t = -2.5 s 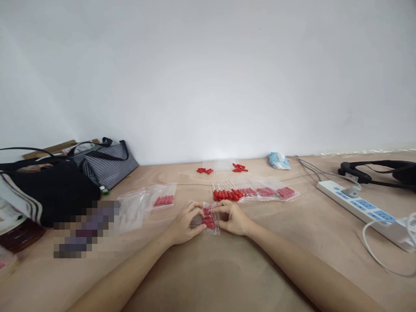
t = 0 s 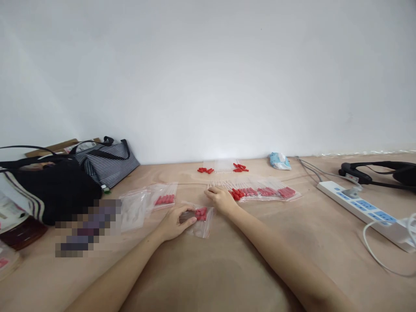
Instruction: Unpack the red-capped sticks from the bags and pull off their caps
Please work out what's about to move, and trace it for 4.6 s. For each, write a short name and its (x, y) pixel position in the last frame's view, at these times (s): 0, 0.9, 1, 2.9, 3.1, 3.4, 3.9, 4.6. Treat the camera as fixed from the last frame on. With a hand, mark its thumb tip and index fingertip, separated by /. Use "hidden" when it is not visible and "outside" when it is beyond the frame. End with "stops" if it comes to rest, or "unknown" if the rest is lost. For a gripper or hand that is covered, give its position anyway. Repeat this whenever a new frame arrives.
clear zip bag: (198, 221) (215, 226) (216, 225) (208, 227) (204, 224) stops
bunch of red-capped sticks: (199, 214) (217, 220) (218, 219) (217, 213) (197, 192) (199, 190) (201, 191) (206, 193)
left hand: (195, 218)/(197, 212) (212, 224)/(215, 217) (213, 224)/(216, 216) (214, 200)/(219, 205) (204, 185)/(205, 191) (208, 182)/(207, 183) unknown
right hand: (208, 197)/(205, 197) (225, 228)/(224, 225) (223, 228)/(222, 220) (215, 220)/(215, 210) (230, 220)/(226, 212) (232, 224)/(228, 221) (231, 230)/(225, 230) (221, 209)/(225, 216)

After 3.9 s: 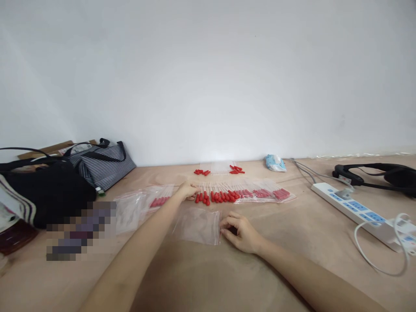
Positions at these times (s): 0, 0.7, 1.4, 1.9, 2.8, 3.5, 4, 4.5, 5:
clear zip bag: (198, 227) (202, 226) (165, 198) (128, 210) (135, 209) stops
clear zip bag: (161, 198) (161, 198) (161, 198) (161, 198) (183, 209) (187, 220) (191, 222) (194, 221) (194, 223)
right hand: (225, 232)/(220, 233) (216, 212)/(221, 218) (221, 215)/(219, 214) (221, 218)/(218, 216) (215, 222)/(212, 221) (216, 223)/(214, 224) (211, 224)/(209, 226) (213, 223)/(212, 230) (212, 229)/(212, 234)

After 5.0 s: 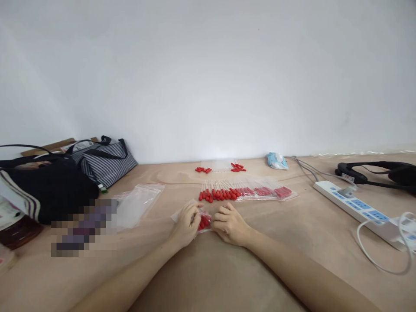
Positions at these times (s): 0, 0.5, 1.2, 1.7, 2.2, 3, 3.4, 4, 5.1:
clear zip bag: (195, 220) (200, 229) (199, 225) (199, 227) (193, 226) (186, 229) (186, 229) (184, 231) (189, 229)
bunch of red-capped sticks: hidden (203, 227) (201, 224) (209, 225) (225, 218) (190, 196) (193, 195) (197, 194) (197, 194)
bunch of red-capped sticks: hidden hidden hidden hidden (197, 222) (193, 225) (193, 225) (193, 225) (237, 198)
left hand: (198, 214)/(199, 222) (193, 233)/(201, 217) (196, 226)/(198, 221) (199, 229)/(199, 224) (187, 227)/(189, 219) (201, 189)/(198, 196) unknown
right hand: (213, 226)/(213, 231) (213, 227)/(215, 227) (209, 236)/(204, 224) (207, 233)/(207, 228) (231, 221)/(234, 219) (212, 212)/(214, 212) (205, 232)/(202, 221) (206, 232)/(203, 223) (244, 204)/(246, 200)

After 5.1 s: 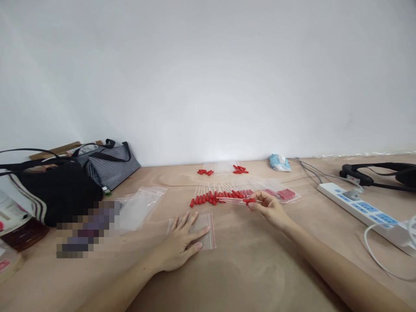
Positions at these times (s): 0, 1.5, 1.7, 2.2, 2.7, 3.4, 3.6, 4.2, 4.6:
clear zip bag: (192, 231) (146, 215) stops
clear zip bag: (248, 191) (248, 191) (248, 191) (251, 190) (261, 187) (209, 230) (208, 229) (210, 235) (209, 236)
bunch of red-capped sticks: (240, 200) hidden hidden hidden hidden (249, 191) stops
left hand: (201, 245)/(209, 230) (187, 213)/(186, 209) (202, 214)/(203, 210) (203, 213)/(203, 210) (203, 213)/(204, 207) (213, 241)/(215, 218) (217, 240)/(217, 220) (225, 222)/(225, 227) (222, 223)/(222, 229)
right hand: (247, 206)/(249, 202) (254, 197)/(253, 201) (256, 197)/(254, 198) (262, 193)/(258, 193) (271, 191)/(269, 192) (231, 223)/(232, 223) (226, 234)/(230, 232) (225, 232)/(231, 236) (232, 233)/(227, 233)

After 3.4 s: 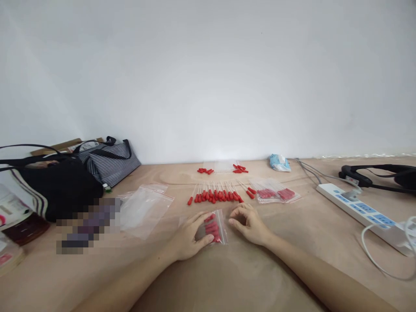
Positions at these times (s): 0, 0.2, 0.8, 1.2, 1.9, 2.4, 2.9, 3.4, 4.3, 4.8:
clear zip bag: (208, 228) (207, 227) (209, 233) (208, 234) (210, 234) (218, 232) (218, 228) stops
bunch of red-capped sticks: hidden hidden hidden hidden hidden hidden (221, 226) (229, 226) (267, 193) (248, 193)
left hand: (212, 238)/(214, 216) (216, 237)/(217, 218) (224, 221)/(224, 225) (221, 221)/(221, 227) (225, 225)/(222, 232) (212, 235)/(217, 219) (212, 234)/(219, 220) (213, 234)/(219, 222) (213, 235)/(218, 225) (212, 234)/(218, 225)
right hand: (230, 221)/(231, 221) (224, 232)/(229, 230) (224, 230)/(230, 234) (231, 231)/(226, 232) (228, 225)/(229, 234) (239, 232)/(234, 235) (229, 243)/(229, 226) (230, 237)/(231, 229) (273, 196)/(276, 193) (245, 191)/(245, 189)

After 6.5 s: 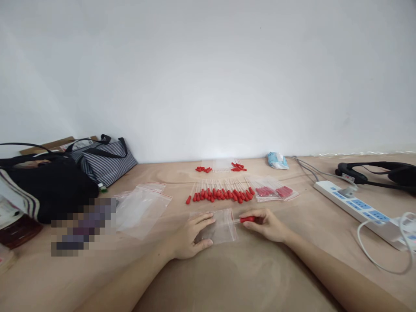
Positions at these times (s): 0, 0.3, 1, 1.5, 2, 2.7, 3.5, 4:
clear zip bag: (218, 226) (217, 228) (202, 227) (145, 207) (141, 208) stops
clear zip bag: (265, 190) (265, 190) (265, 190) (266, 190) (278, 193) (213, 229) (210, 232) (211, 234)
bunch of red-capped sticks: (242, 220) (268, 188) (250, 192) stops
left hand: (210, 244)/(217, 221) (210, 229)/(213, 220) (194, 215)/(190, 217) (141, 205)/(132, 201) (183, 213)/(182, 206) (208, 226)/(211, 214) (218, 220)/(221, 225) (219, 224)/(218, 229)
right hand: (246, 225)/(240, 221) (268, 193)/(266, 189) (252, 187)/(248, 186) (266, 199)/(267, 202) (284, 183)/(284, 187) (226, 227)/(227, 215) (226, 228)/(223, 227) (224, 228)/(225, 235)

